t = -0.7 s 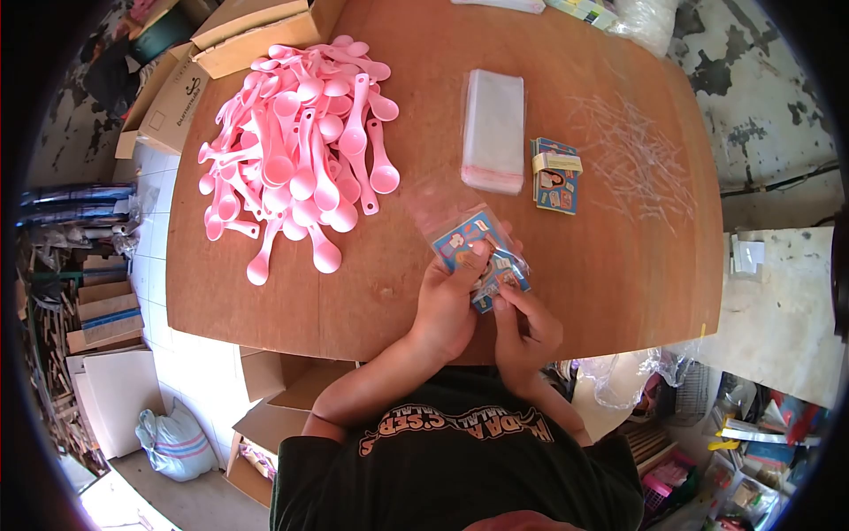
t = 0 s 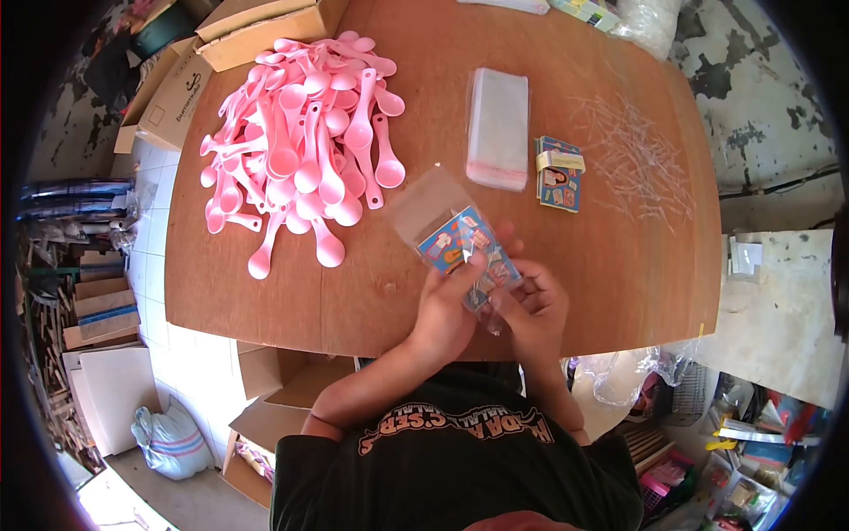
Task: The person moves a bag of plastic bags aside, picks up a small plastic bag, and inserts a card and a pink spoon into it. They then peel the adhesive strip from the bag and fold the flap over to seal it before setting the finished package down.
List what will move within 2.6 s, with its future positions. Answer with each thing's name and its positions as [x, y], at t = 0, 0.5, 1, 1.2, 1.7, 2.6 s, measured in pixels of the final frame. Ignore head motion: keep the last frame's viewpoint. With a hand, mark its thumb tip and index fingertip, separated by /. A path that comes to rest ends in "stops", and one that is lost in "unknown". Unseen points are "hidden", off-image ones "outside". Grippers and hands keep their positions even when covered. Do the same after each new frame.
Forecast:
blue printed card: [470, 258] [470, 257] [467, 268] [458, 266] [449, 258] [352, 263]
small clear plastic bag: [459, 244] [474, 260] [473, 273] [461, 268] [463, 271] [387, 287]
left hand: [476, 251]/[494, 229] [471, 253]/[493, 234] [463, 258]/[471, 217] [449, 252]/[459, 212] [469, 278]/[485, 232] [335, 250]/[362, 222]
right hand: [502, 288]/[512, 263] [494, 300]/[496, 286] [503, 299]/[505, 277] [494, 308]/[489, 293] [488, 289]/[503, 272] [405, 151]/[380, 154]

